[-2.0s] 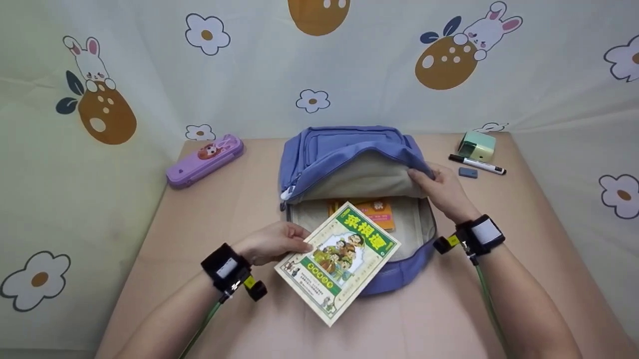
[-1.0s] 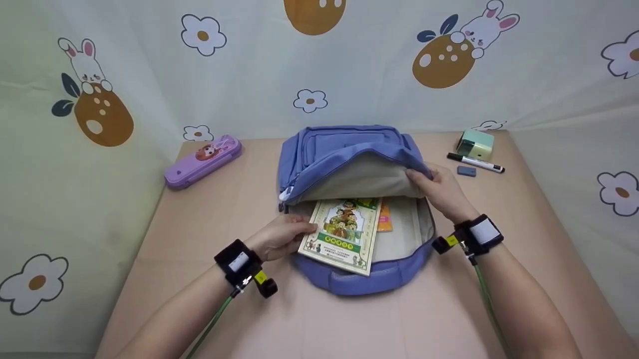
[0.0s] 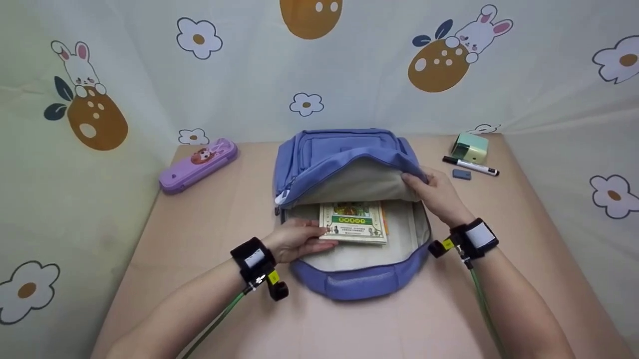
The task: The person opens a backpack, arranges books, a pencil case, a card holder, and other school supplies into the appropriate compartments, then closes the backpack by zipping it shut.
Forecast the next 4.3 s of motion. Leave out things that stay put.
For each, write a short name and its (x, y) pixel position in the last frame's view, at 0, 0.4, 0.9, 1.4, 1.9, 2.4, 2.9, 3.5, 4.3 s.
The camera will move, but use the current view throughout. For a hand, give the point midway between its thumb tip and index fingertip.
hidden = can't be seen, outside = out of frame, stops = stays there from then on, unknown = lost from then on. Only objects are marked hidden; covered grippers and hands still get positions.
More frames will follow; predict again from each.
left hand: (322, 232) (324, 231) (316, 233) (285, 233) (298, 198) (297, 209) (296, 234) (297, 246) (297, 255)
right hand: (406, 185) (404, 185) (407, 187) (407, 188) (407, 188) (406, 192) (409, 221) (406, 239) (399, 252)

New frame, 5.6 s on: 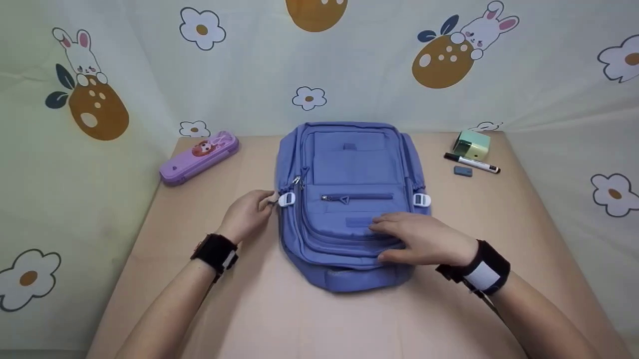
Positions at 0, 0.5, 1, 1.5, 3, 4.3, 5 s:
left hand: (268, 202) (273, 200) (273, 203) (274, 202) (274, 226) (274, 252) (275, 252)
right hand: (371, 246) (325, 267) (313, 233) (295, 215) (325, 261) (329, 250) (369, 262)

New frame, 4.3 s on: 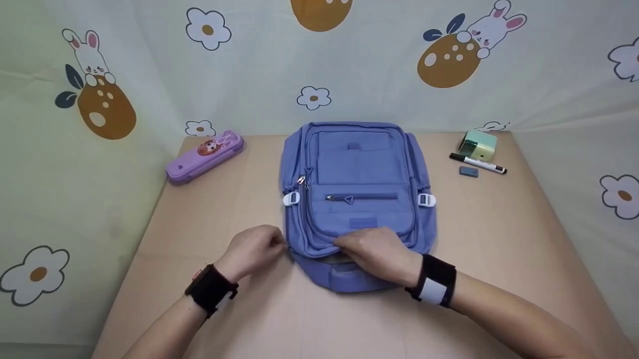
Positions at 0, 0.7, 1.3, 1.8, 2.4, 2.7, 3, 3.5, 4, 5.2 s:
left hand: (278, 251) (278, 251) (279, 252) (290, 264) (305, 271) (304, 271) (303, 270) (311, 274) (342, 281) (330, 259)
right hand: (333, 250) (372, 262) (377, 258) (376, 258) (377, 258) (387, 258) (396, 258) (396, 255) stops

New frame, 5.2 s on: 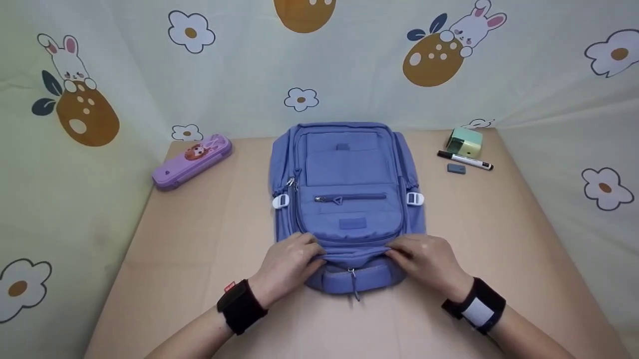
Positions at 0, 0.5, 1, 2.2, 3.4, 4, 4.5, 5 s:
left hand: (321, 260) (319, 255) (318, 256) (334, 258) (354, 260) (369, 264) (380, 258) (377, 256)
right hand: (383, 253) (353, 283) (357, 270) (395, 266) (423, 251) (427, 247) (427, 249) (431, 236)

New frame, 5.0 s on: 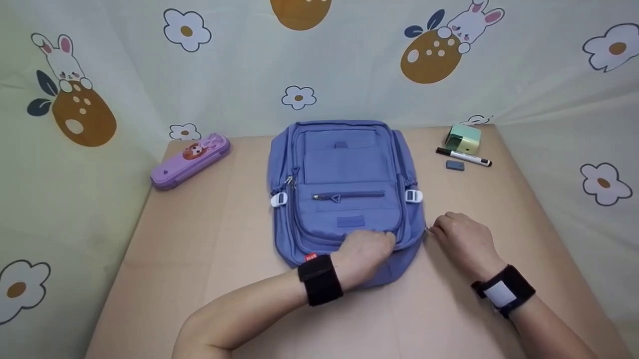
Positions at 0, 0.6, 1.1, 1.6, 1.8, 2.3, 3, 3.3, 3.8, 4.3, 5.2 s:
left hand: (377, 254) (377, 254) (377, 254) (378, 256) (378, 256) (378, 255) (369, 234) (326, 202) (285, 184) stops
right hand: (430, 233) (426, 216) (422, 196) (417, 191) (417, 192) (418, 191) (416, 183) (405, 181) (366, 179) (316, 186) (297, 191)

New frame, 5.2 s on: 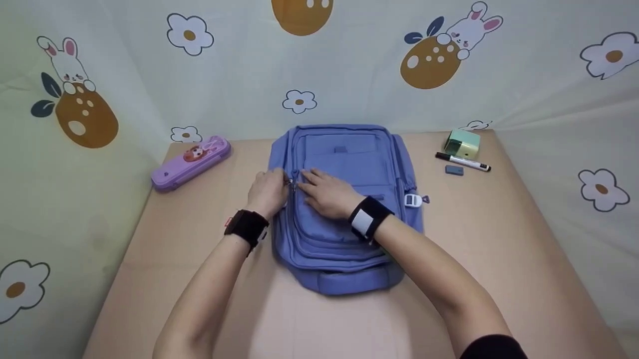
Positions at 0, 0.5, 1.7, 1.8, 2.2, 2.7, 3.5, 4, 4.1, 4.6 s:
left hand: (282, 185) (282, 186) (281, 206) (281, 206) (281, 207) (280, 219) (282, 224) (281, 225) (280, 225) (281, 242)

